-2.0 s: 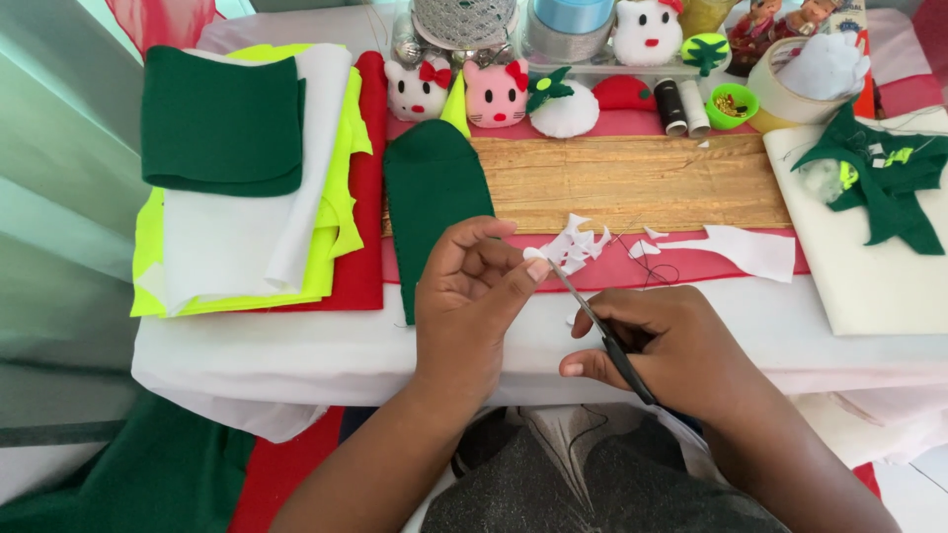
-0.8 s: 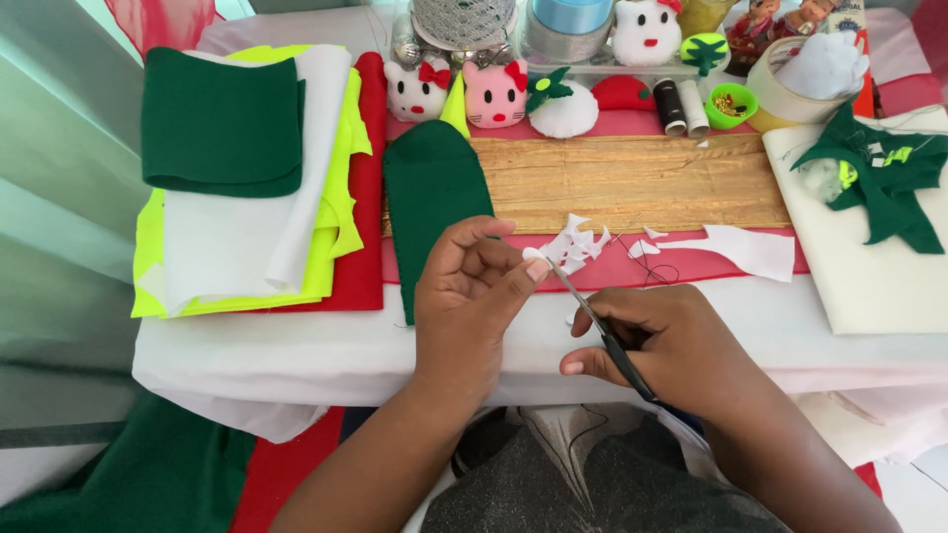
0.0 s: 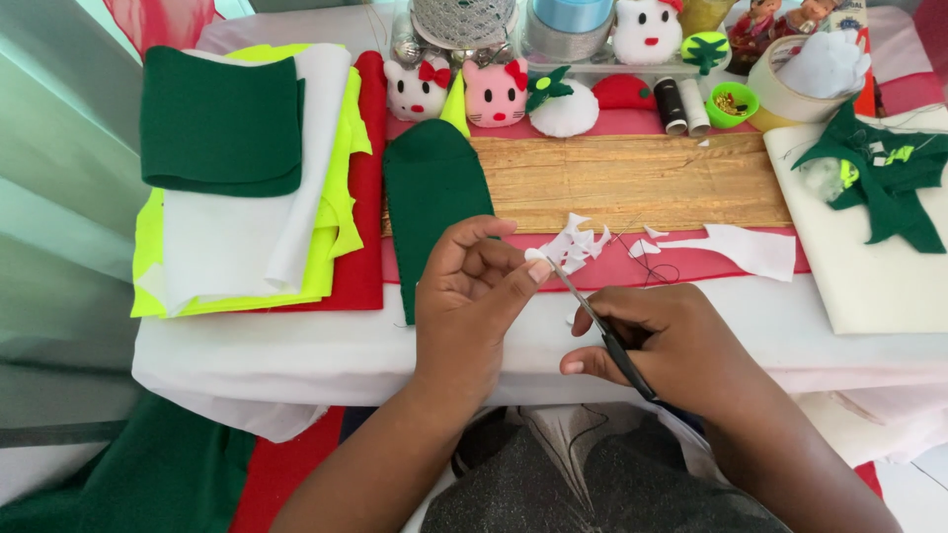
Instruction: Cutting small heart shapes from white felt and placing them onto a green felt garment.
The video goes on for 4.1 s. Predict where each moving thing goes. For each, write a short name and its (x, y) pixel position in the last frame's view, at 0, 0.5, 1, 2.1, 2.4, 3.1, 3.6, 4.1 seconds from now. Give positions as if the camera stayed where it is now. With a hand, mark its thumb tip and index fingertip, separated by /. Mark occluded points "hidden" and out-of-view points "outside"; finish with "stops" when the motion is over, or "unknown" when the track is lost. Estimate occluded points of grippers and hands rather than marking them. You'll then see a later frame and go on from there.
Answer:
black-handled scissors: (603, 329) (603, 332) (665, 290) (606, 330) stops
small white felt cutout: (535, 255) (535, 256) (570, 273) (552, 269) stops
left hand: (541, 266)/(506, 228) (543, 269)/(508, 229) (572, 279)/(559, 256) (547, 271)/(524, 231) stops
right hand: (570, 362)/(577, 338) (570, 365)/(578, 338) (607, 310)/(619, 283) (570, 363)/(578, 341) stops

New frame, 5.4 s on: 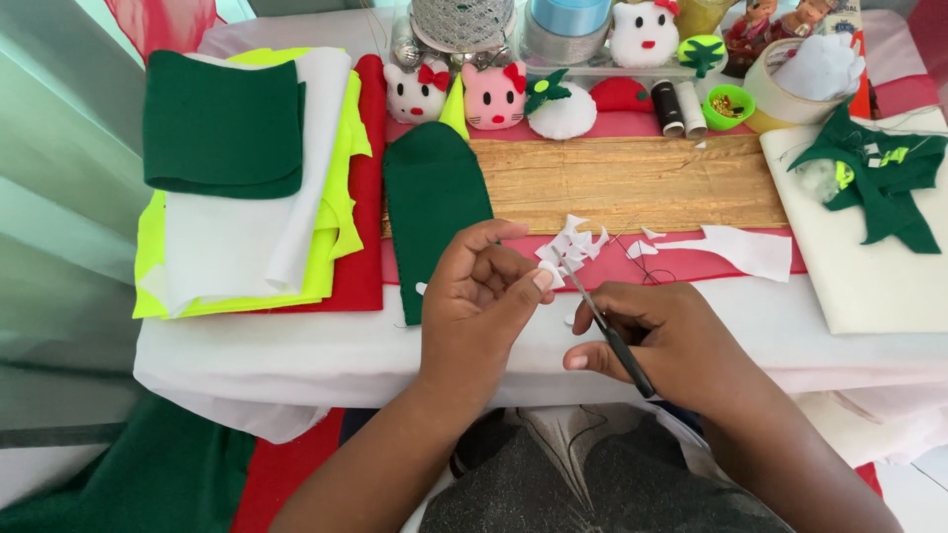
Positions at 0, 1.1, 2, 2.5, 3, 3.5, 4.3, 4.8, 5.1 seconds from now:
black-handled scissors: (606, 326) (676, 291) (616, 321) (611, 331) (615, 335) (614, 337) (611, 334) (614, 319) (661, 347)
small white felt cutout: (551, 275) (602, 302) (573, 300) (562, 285) (564, 280) (565, 283) (563, 284) (559, 292) (564, 293)
left hand: (545, 277)/(522, 230) (588, 321)/(595, 251) (566, 297)/(557, 233) (557, 290)/(528, 224) (561, 293)/(521, 216) (559, 291)/(523, 215) (559, 293)/(525, 218) (552, 290)/(526, 218) (560, 289)/(533, 230)
right hand: (570, 360)/(578, 338) (613, 302)/(638, 280) (569, 349)/(583, 320) (574, 371)/(587, 340) (575, 368)/(585, 339) (573, 368)/(583, 343) (572, 362)/(579, 339) (579, 352)/(587, 323) (601, 365)/(609, 304)

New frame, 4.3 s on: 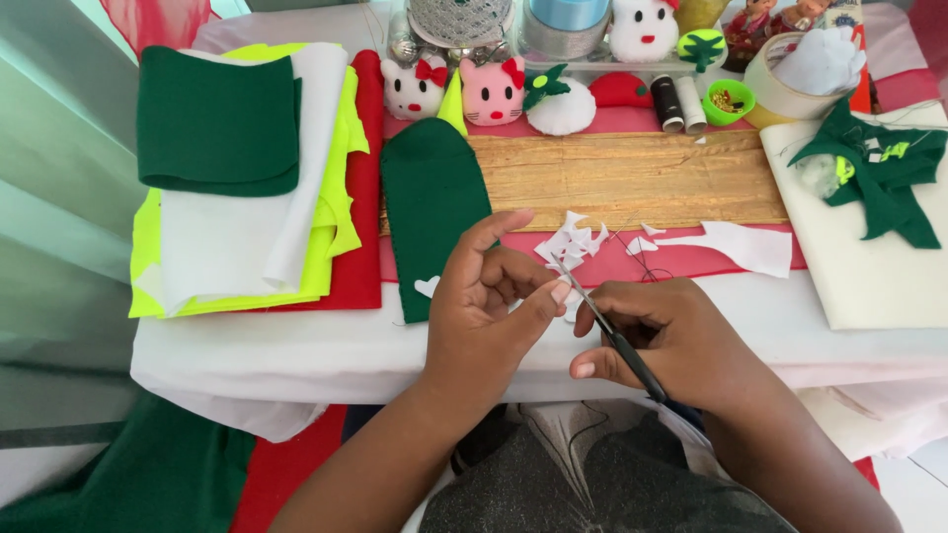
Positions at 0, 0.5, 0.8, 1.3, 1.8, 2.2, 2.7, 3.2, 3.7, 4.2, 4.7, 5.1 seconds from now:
black-handled scissors: (612, 332) (615, 316) (662, 344) (662, 340) (666, 340) (661, 335) (656, 333) (651, 334) (644, 339) stops
small white felt cutout: (564, 281) (560, 289) (565, 290) (649, 303) (651, 299) (648, 298) (643, 297) (634, 291) (621, 291) (618, 290) (612, 284) (610, 284)
left hand: (560, 291)/(525, 215) (553, 288)/(526, 215) (561, 286)/(533, 227) (643, 298)/(622, 220) (640, 291)/(624, 216) (636, 292)/(620, 216) (635, 291)/(619, 219) (629, 286)/(611, 221) (612, 286)/(595, 210) (607, 287)/(592, 207) (605, 282)/(583, 203) (602, 281)/(580, 200)
right hand: (573, 360)/(580, 337) (580, 349)/(588, 321) (602, 362)/(610, 301) (642, 403)/(618, 339) (645, 395)/(631, 354) (634, 387)/(630, 350) (627, 384)/(633, 358) (617, 378)/(634, 357) (618, 385)/(630, 366) (609, 384)/(630, 361) (615, 388)/(621, 362) (602, 388)/(608, 344)

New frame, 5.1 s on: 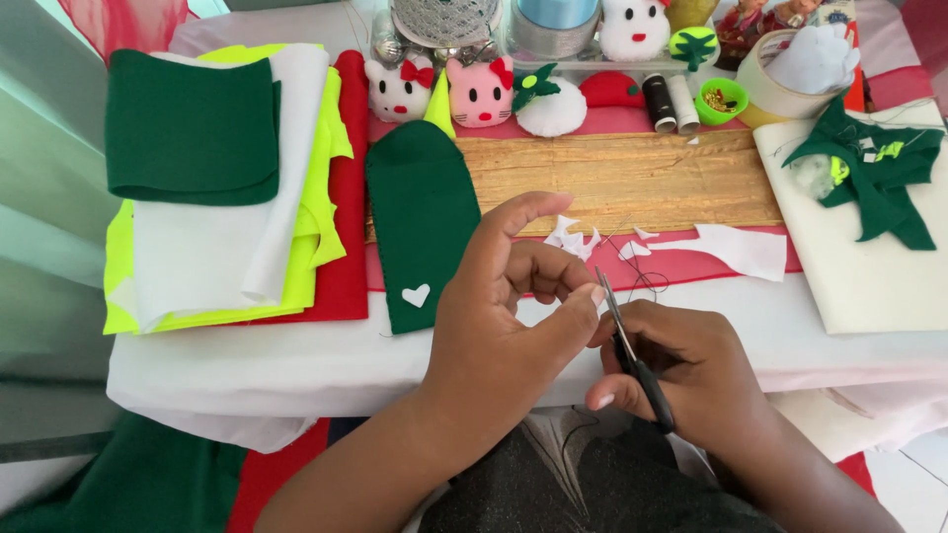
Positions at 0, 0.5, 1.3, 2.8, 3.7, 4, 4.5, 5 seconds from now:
black-handled scissors: (628, 349) (628, 351) (727, 265) (641, 322) (634, 345) stops
small white felt cutout: (598, 296) (596, 295) (574, 279) (579, 282) (604, 308) stops
left hand: (590, 293)/(567, 209) (586, 293)/(560, 208) (569, 267)/(540, 210) (563, 286)/(567, 278) (590, 300)/(574, 242) (590, 300)/(571, 241) stops
right hand: (593, 401)/(599, 353) (599, 405)/(598, 355) (761, 284)/(682, 272) (599, 365)/(602, 331) (617, 402)/(605, 358) (615, 400)/(606, 361) (605, 397)/(604, 361) (602, 400)/(605, 364)

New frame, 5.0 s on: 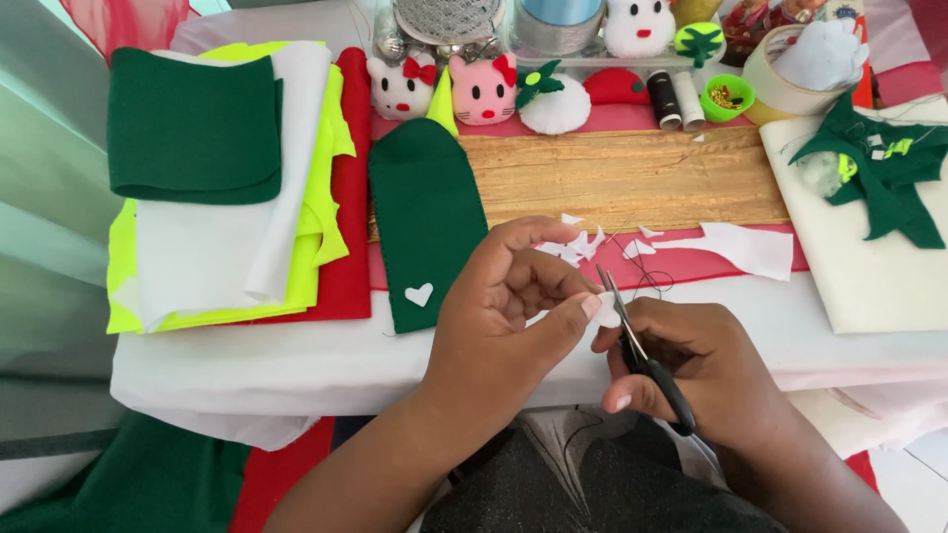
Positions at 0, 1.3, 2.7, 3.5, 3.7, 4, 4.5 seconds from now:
black-handled scissors: (634, 345) (629, 355) (688, 313) (643, 339) (639, 344) (636, 336) (636, 332)
small white felt cutout: (607, 309) (590, 320) (615, 365) (608, 300) (596, 291) (611, 283) (621, 277)
left hand: (593, 304)/(572, 237) (579, 309)/(563, 224) (612, 362)/(629, 263) (605, 307)/(608, 253) (597, 300)/(590, 240) (610, 291)/(595, 252) (616, 285)/(599, 252)
right hand: (607, 401)/(610, 364) (604, 409)/(605, 370) (627, 349)/(642, 314) (616, 392)/(620, 367) (618, 399)/(609, 356) (613, 390)/(607, 360) (609, 382)/(610, 370)

